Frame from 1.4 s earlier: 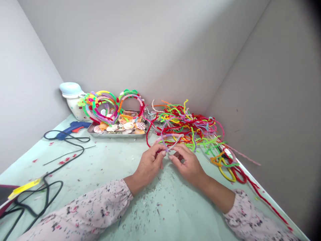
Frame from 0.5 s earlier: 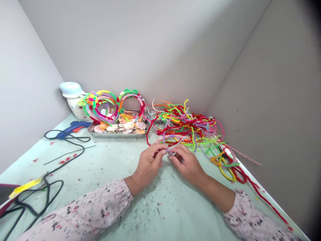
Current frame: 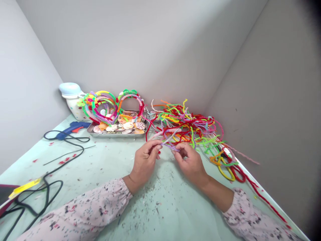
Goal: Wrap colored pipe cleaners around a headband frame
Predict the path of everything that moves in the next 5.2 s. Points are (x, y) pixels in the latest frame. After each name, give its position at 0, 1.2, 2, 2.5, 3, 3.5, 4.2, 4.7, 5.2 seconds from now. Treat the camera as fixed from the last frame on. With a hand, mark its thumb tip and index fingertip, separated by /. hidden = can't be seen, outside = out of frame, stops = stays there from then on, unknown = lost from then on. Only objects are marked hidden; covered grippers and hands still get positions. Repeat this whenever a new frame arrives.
lavender pipe cleaner: (177, 149) (196, 153) (200, 178) (198, 181) (196, 183) (195, 183) (195, 184) (193, 190) (193, 190)
partly wrapped pastel headband frame: (169, 131) (175, 135) (173, 143) (170, 144) (169, 145) (168, 145) (167, 144) stops
left hand: (160, 146)/(163, 143) (162, 150)/(164, 147) (168, 155)/(170, 154) (165, 153)/(168, 151) (166, 155)/(167, 152) (166, 155)/(168, 154) stops
right hand: (175, 152)/(175, 150) (175, 154)/(170, 147) (174, 158)/(172, 155) (175, 158)/(173, 155) (174, 155)/(171, 151) stops

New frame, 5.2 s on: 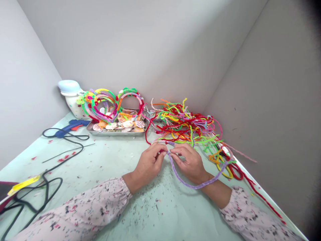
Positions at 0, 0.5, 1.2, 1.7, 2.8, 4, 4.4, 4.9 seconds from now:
lavender pipe cleaner: (192, 187) (190, 187) (190, 188) (183, 193) (163, 198) (169, 197) (168, 195) (168, 193)

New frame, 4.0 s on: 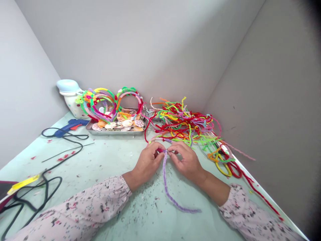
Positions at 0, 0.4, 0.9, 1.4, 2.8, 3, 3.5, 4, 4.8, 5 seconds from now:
lavender pipe cleaner: (168, 195) (168, 193) (167, 191) (171, 194) (177, 194) (182, 183) (185, 191) (190, 159) (193, 153) (191, 165)

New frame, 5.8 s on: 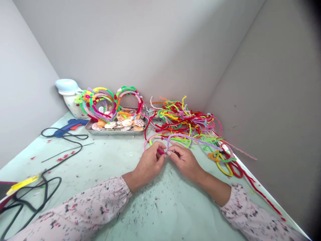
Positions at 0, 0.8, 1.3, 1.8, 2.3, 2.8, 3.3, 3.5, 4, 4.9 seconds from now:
lavender pipe cleaner: (188, 138) (191, 148) (190, 140) (191, 145) (190, 145) (181, 127) (176, 122) stops
left hand: (166, 155)/(166, 150) (164, 155)/(165, 149) (163, 155)/(164, 149) (164, 154)/(163, 149) (165, 150)/(165, 153) (164, 151)/(162, 156) (163, 151)/(161, 157) (163, 151)/(161, 156) (166, 152)/(164, 149) (165, 150)/(167, 149)
right hand: (169, 152)/(168, 155) (170, 154)/(167, 154) (170, 155)/(167, 154) (170, 154)/(168, 152) (171, 151)/(171, 149) (169, 153)/(170, 152) (168, 154)/(170, 153) (168, 154)/(169, 153) stops

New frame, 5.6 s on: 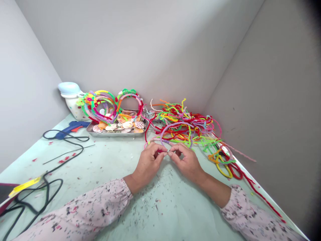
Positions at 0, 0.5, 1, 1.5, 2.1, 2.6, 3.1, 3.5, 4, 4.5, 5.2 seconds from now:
lavender pipe cleaner: (173, 125) (170, 127) (169, 128) (167, 133) (166, 136) (168, 138) stops

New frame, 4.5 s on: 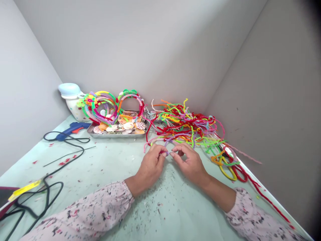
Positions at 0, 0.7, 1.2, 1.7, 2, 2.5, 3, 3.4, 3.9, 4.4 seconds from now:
lavender pipe cleaner: (172, 139) (172, 138) (173, 138) (175, 138) (177, 135) (177, 129) (178, 130) (175, 129) stops
partly wrapped pastel headband frame: (159, 139) (159, 139) (159, 138) (160, 139) (161, 138) (164, 136) (167, 136) (166, 135) stops
right hand: (173, 153)/(173, 152) (174, 155)/(171, 155) (173, 155)/(171, 156) (174, 155)/(172, 155) (176, 153)/(174, 150) (173, 154)/(171, 156) (173, 155)/(174, 159) (173, 156)/(174, 159) (173, 156)/(175, 161) (172, 157)/(176, 162)

